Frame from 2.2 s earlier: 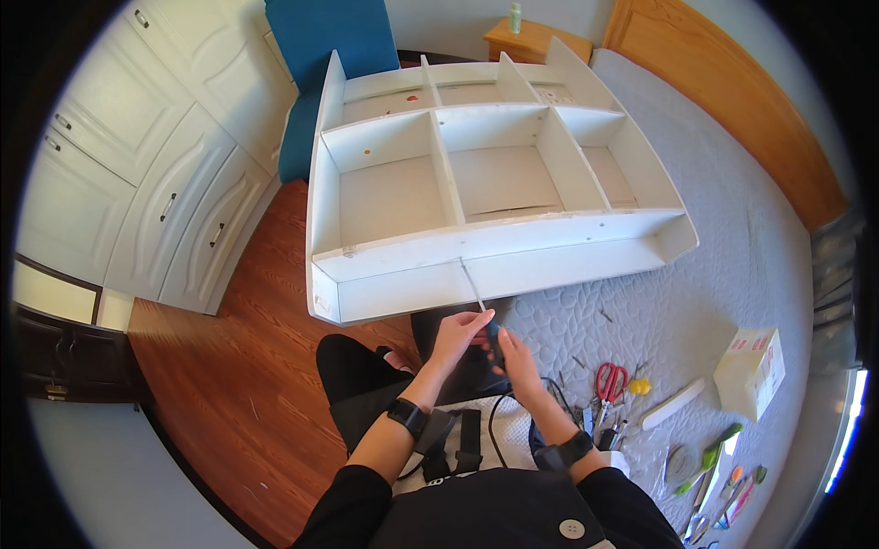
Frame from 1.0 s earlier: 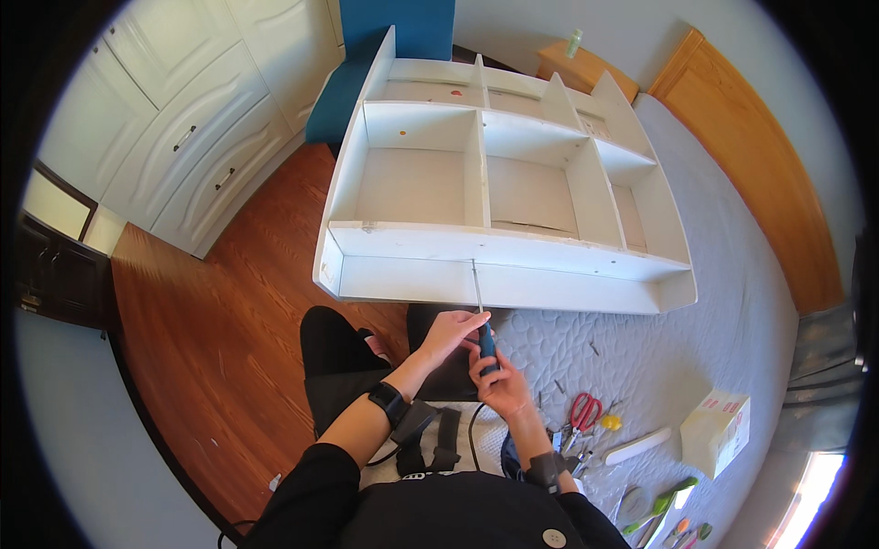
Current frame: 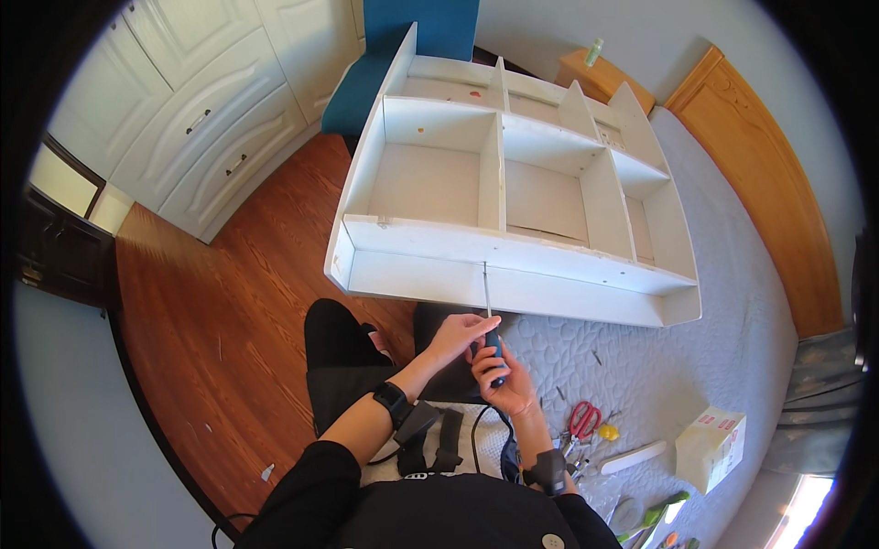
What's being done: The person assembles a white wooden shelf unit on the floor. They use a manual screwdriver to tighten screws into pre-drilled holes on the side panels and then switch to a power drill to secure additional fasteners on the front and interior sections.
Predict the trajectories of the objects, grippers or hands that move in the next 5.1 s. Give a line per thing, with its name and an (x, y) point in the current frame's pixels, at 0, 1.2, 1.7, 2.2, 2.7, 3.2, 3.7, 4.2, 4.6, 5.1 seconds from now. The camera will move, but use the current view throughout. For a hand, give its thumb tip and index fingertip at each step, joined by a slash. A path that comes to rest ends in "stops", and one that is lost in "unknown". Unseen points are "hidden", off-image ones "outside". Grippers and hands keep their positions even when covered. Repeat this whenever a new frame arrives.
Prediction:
blue-handled screwdriver: (493, 342) (497, 330) (495, 343) (472, 347) (472, 345) (473, 347) (473, 345) (466, 344) (481, 347) (587, 347)
small metal screw: (485, 265) (485, 265) (485, 265) (485, 265) (485, 266) (480, 271) (475, 275) (569, 402) (564, 392) (564, 392)
left hand: (496, 320)/(494, 334) (479, 307)/(485, 321) (487, 313)/(490, 321) (474, 313)/(479, 333) (476, 313)/(480, 333) (477, 313)/(481, 332) (476, 314)/(480, 332) (471, 312)/(472, 331) (489, 310)/(490, 331) (544, 265)/(540, 243)
right hand: (501, 341)/(485, 342) (505, 328)/(487, 338) (499, 344)/(493, 342) (503, 278)/(494, 283) (481, 271)/(481, 283) (482, 265)/(477, 270) (470, 281)/(468, 291) (567, 409)/(569, 410) (559, 401)/(552, 401) (587, 361)/(570, 355)

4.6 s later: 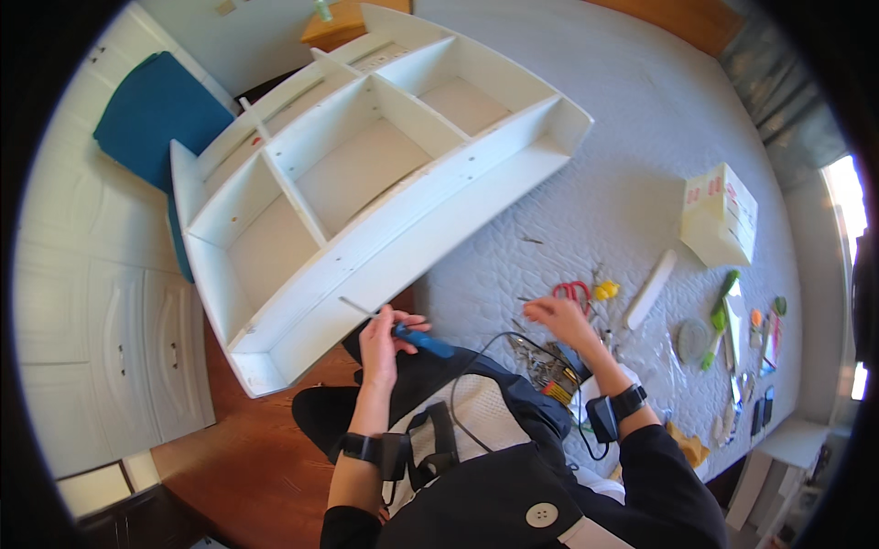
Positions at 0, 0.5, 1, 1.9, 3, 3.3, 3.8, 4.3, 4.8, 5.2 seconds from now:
blue-handled screwdriver: (411, 336) (505, 247) (507, 222) (512, 223) (518, 216) (521, 212) (525, 210) (525, 210) (529, 202) (523, 213)
left hand: (387, 304)/(408, 316) (384, 233)/(363, 220) (375, 230)/(353, 241) (382, 228)/(356, 240) (386, 230)/(362, 241) stops
right hand: (529, 311)/(526, 313) (515, 260)/(499, 267) (518, 234)/(505, 242) (527, 224)/(505, 236) (526, 219)/(518, 227) (519, 222)/(530, 211) (526, 216)/(517, 223) (520, 218)/(516, 224) (527, 204)/(519, 209) (522, 203)/(513, 215)

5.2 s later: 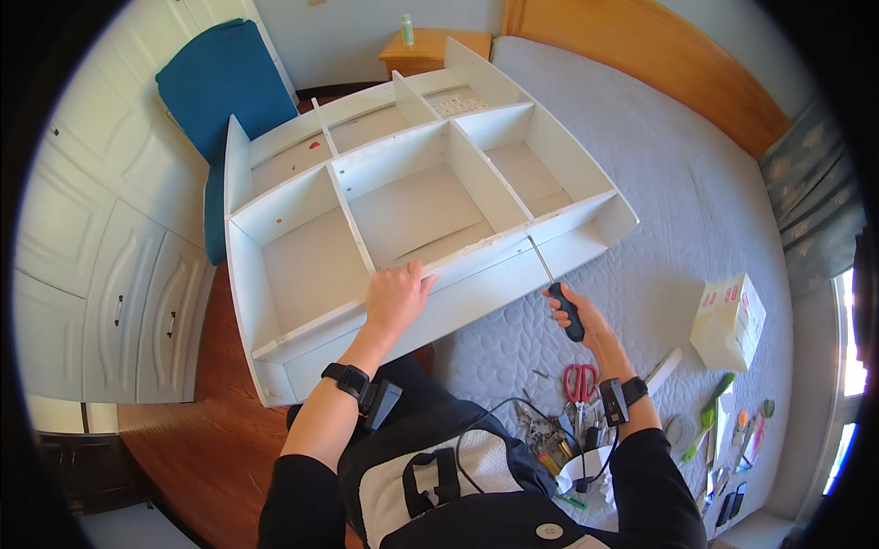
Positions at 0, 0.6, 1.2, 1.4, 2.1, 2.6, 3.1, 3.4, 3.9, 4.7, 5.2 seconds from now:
blue-handled screwdriver: (558, 294) (557, 295) (565, 356) stops
black electric screwdriver: hidden hidden hidden (584, 452) (584, 452) (584, 452) (603, 432) (617, 355) (553, 308) (543, 292) (536, 294)
white paper strip: (584, 468) (584, 468) (584, 468) (584, 468) (584, 468) (579, 465) (565, 497) stops
left hand: (434, 279)/(411, 282) (431, 276)/(407, 280) (414, 262)/(390, 260) (408, 257)/(384, 252) (401, 256)/(377, 252) (407, 262)/(382, 260) (417, 271)/(392, 272) (423, 274)/(398, 278) (428, 278)/(403, 282) stops
right hand: (560, 284)/(547, 292) (553, 282)/(547, 299) (590, 374)/(590, 371) (661, 446)/(663, 440) outside (611, 465)/(612, 464) (615, 424)/(603, 423) (617, 346)/(618, 333) (549, 297)/(543, 294) (539, 285)/(533, 278) (532, 289)/(526, 282)

